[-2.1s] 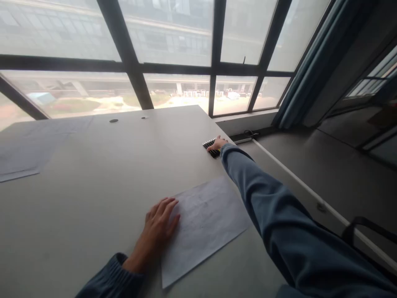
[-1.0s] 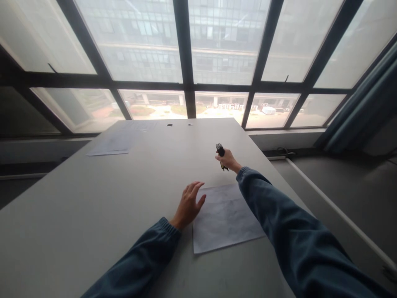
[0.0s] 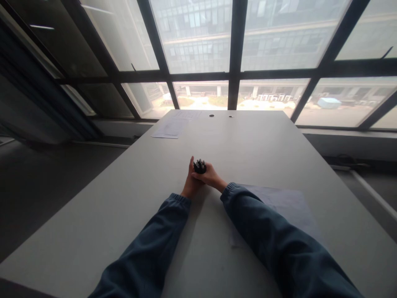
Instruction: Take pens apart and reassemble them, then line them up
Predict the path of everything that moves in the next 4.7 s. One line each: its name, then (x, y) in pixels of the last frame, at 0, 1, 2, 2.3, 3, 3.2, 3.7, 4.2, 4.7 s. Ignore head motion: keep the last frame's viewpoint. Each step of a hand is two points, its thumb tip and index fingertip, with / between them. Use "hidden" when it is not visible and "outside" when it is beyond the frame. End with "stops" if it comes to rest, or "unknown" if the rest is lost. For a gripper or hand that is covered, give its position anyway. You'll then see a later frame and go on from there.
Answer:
bunch of pens: (200, 168) hidden (190, 166) (192, 166) (195, 171) stops
right hand: (193, 174)/(196, 171) (198, 175)/(204, 165) (237, 198)/(234, 187) (238, 203)/(234, 193) (232, 204)/(230, 193) (234, 203)/(231, 194) stops

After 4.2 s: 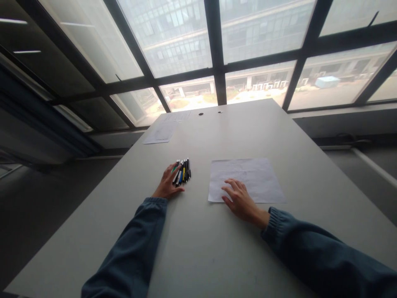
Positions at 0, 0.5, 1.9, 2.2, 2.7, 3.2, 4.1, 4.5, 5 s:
green pen with black grip: hidden hidden (174, 170) (175, 170) (174, 170) (187, 155) (230, 165) (236, 162) (237, 162)
left hand: (186, 187)/(181, 165) (184, 183)/(175, 161) (175, 173)/(174, 172) (172, 172)/(170, 171) (172, 173)/(171, 173) (184, 162)/(185, 161) (228, 164)/(225, 159) (224, 164)/(224, 161) (225, 165)/(223, 163)
right hand: (224, 196)/(222, 190) (226, 196)/(222, 190) (221, 205)/(218, 196) (222, 202)/(219, 194) (223, 201)/(222, 196) (223, 196)/(219, 189) (242, 169)/(236, 166) (248, 164)/(245, 160) (251, 161)/(251, 159)

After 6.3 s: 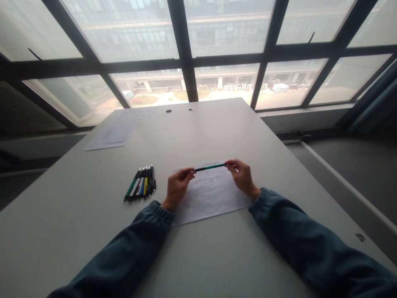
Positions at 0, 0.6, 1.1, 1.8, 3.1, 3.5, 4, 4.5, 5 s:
white sheet of paper: (209, 195) (209, 195) (206, 188) stops

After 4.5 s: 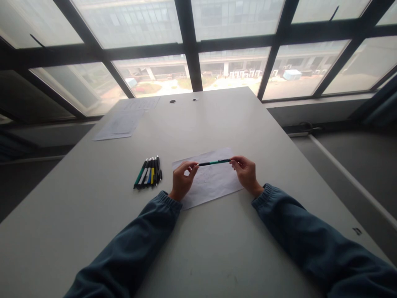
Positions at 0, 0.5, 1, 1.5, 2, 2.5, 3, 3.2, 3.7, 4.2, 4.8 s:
left hand: (198, 167)/(198, 165) (198, 167)/(198, 167) (198, 168)/(198, 169) (198, 168)/(198, 172) (198, 168)/(198, 174) (198, 167)/(198, 174) (197, 167)/(198, 174) stops

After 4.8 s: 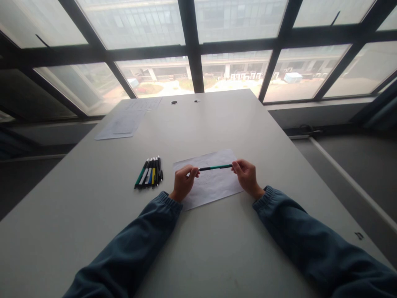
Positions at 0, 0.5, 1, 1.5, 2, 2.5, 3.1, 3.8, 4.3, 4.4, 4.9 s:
left hand: (197, 168)/(198, 178) (198, 169)/(198, 178) (198, 168)/(198, 179) (200, 167)/(199, 176) (200, 170)/(199, 176) (203, 172)/(203, 169) (203, 173)/(201, 178) (199, 172)/(202, 176) (202, 171)/(203, 170) (202, 171)/(202, 170) (201, 171)/(200, 177)

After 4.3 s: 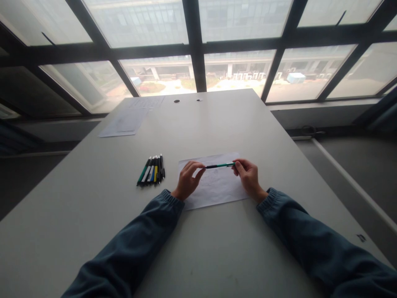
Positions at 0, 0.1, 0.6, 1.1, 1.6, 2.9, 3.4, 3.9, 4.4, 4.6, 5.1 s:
green pen with black grip: (220, 166) (220, 166) (220, 166) (220, 166) (220, 167) (220, 167) (219, 169) (221, 167) (222, 167) (232, 163) (243, 151)
left hand: (204, 170)/(205, 169) (204, 170)/(204, 168) (203, 170)/(202, 176) (207, 172)/(204, 166) (205, 171)/(204, 171) (205, 171)/(204, 169) (202, 172)/(201, 180) (204, 170)/(206, 167) (206, 170)/(206, 169) (203, 168)/(204, 167) (201, 165)/(201, 165)
right hand: (236, 162)/(233, 162) (236, 162)/(233, 163) (235, 163)/(232, 163) (235, 163)/(233, 162) (235, 163)/(232, 163) (233, 164)/(231, 165) (231, 166)/(230, 166) (234, 164)/(232, 165) (235, 164)/(233, 164) (243, 159)/(241, 162) (253, 153)/(252, 154)

